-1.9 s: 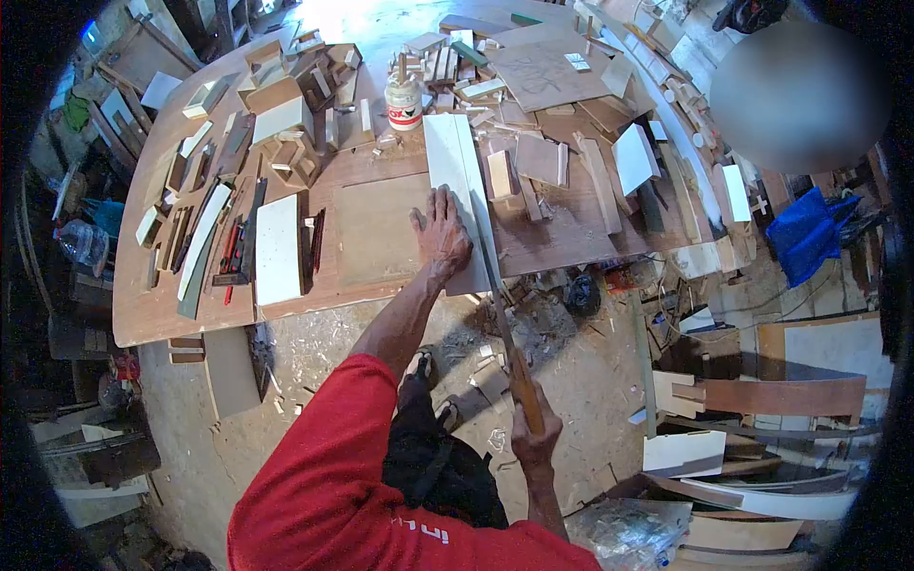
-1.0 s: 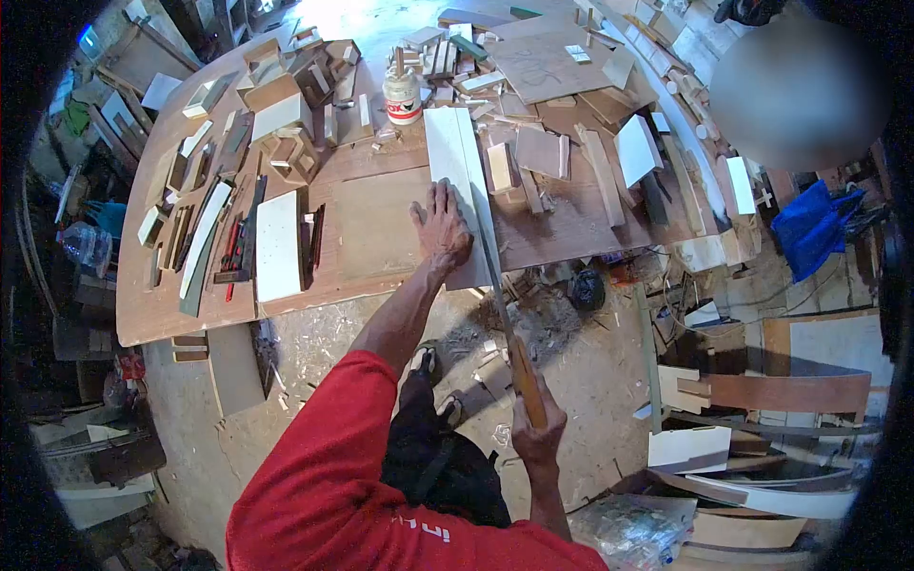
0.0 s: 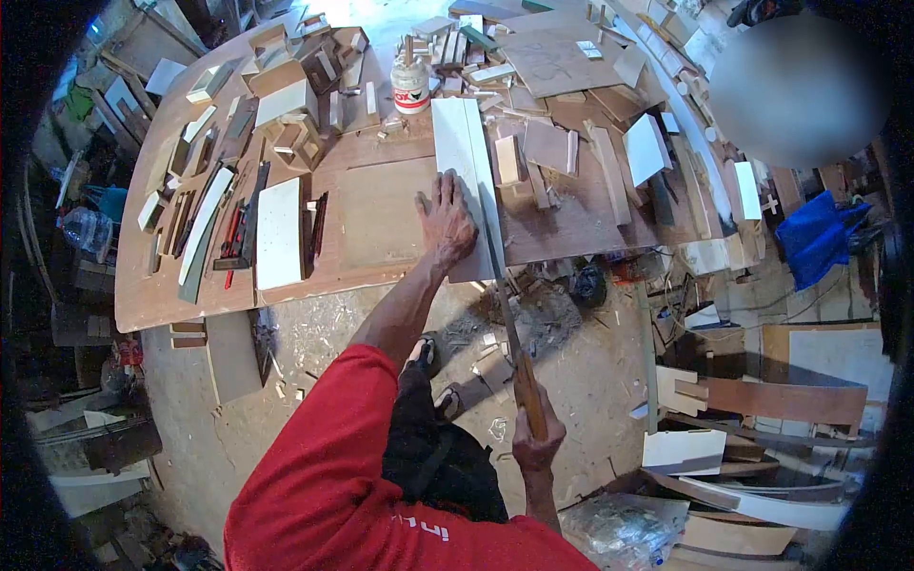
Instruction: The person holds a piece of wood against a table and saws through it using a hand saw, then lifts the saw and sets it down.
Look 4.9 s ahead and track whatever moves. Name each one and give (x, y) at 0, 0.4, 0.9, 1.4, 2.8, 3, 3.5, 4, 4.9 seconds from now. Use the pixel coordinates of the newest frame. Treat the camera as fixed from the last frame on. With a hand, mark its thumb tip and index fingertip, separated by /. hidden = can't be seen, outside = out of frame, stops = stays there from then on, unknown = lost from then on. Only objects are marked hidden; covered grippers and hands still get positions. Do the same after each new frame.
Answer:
hand saw with wooden handle: (513, 337) (507, 316) (515, 330) (511, 332) (511, 322) (512, 339) (513, 327) (516, 315) (507, 298)
right hand: (524, 409)/(536, 383) (517, 393)/(525, 371) (523, 402)/(533, 378) (519, 399)/(528, 373) (521, 392)/(531, 366) (525, 412)/(538, 384) (526, 403)/(534, 378) (529, 388)/(541, 359) (523, 378)/(532, 355)

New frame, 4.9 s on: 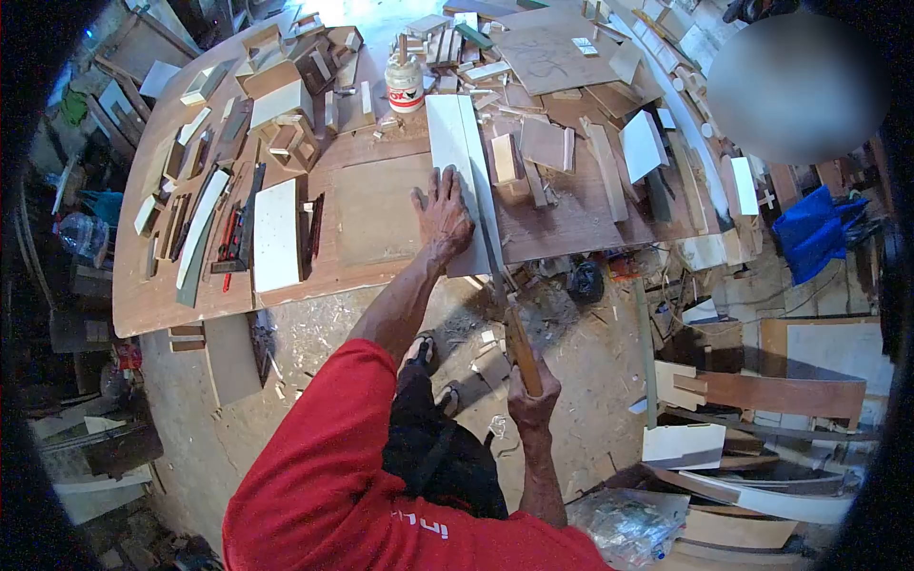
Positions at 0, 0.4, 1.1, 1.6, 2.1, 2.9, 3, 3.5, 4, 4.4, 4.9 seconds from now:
hand saw with wooden handle: (506, 297) (509, 303) (510, 316) (510, 314) (515, 338) (507, 306) (507, 310) (515, 325) (510, 329) (516, 339) (507, 306)
right hand: (523, 377)/(531, 353) (520, 373)/(530, 346) (523, 386)/(530, 362) (526, 384)/(533, 362) (526, 403)/(536, 376) (525, 385)/(539, 360) (521, 384)/(527, 362) (528, 395)/(541, 371) (522, 402)/(530, 381) (527, 403)/(536, 379) (519, 375)/(528, 349)

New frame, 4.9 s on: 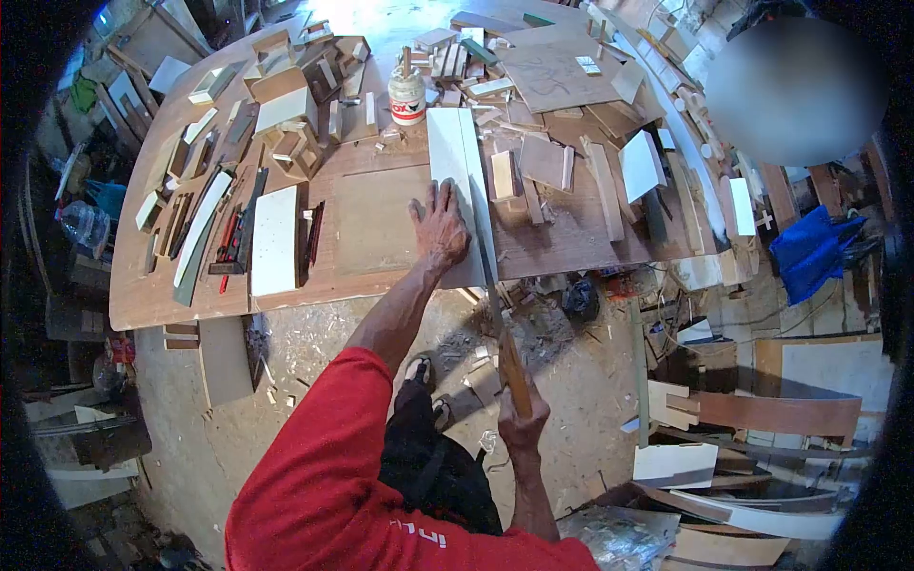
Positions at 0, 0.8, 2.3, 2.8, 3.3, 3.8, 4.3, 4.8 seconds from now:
hand saw with wooden handle: (500, 321) (499, 340) (497, 315) (497, 305) (502, 297) (499, 294) (497, 297) (497, 328)
left hand: (457, 223)/(453, 183) (456, 219)/(453, 181) (452, 224)/(451, 195) (466, 271)/(450, 208) (458, 274)/(450, 207) (455, 278)/(449, 209) (449, 274)/(452, 212) (448, 269)/(452, 212)
right hand: (508, 391)/(519, 365) (511, 409)/(524, 382) (500, 387)/(515, 365) (495, 384)/(509, 362) (503, 372)/(516, 346) (505, 366)/(510, 354) (501, 369)/(513, 345) (504, 410)/(518, 385)

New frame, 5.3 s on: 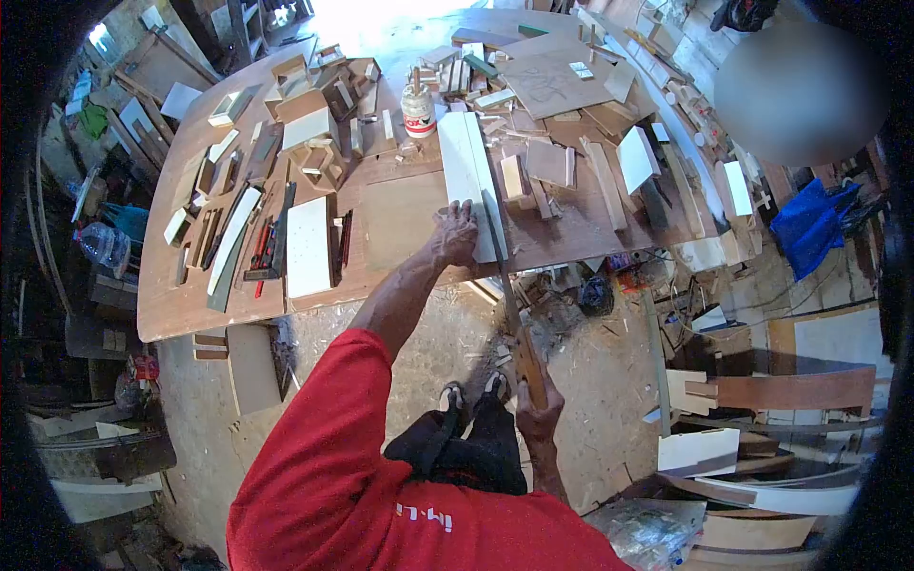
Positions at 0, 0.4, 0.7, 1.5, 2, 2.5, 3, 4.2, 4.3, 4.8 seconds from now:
hand saw with wooden handle: (514, 310) (514, 312) (509, 300) (514, 303) (510, 289) (512, 305) (510, 299) (512, 295) (516, 312) (512, 298)
right hand: (525, 382)/(532, 360) (526, 374)/(532, 364) (523, 371)/(533, 349) (523, 378)/(534, 355) (519, 364)/(526, 342) (525, 377)/(533, 354) (524, 378)/(532, 358) (526, 371)/(533, 351) (532, 378)/(541, 356) (527, 372)/(532, 355)

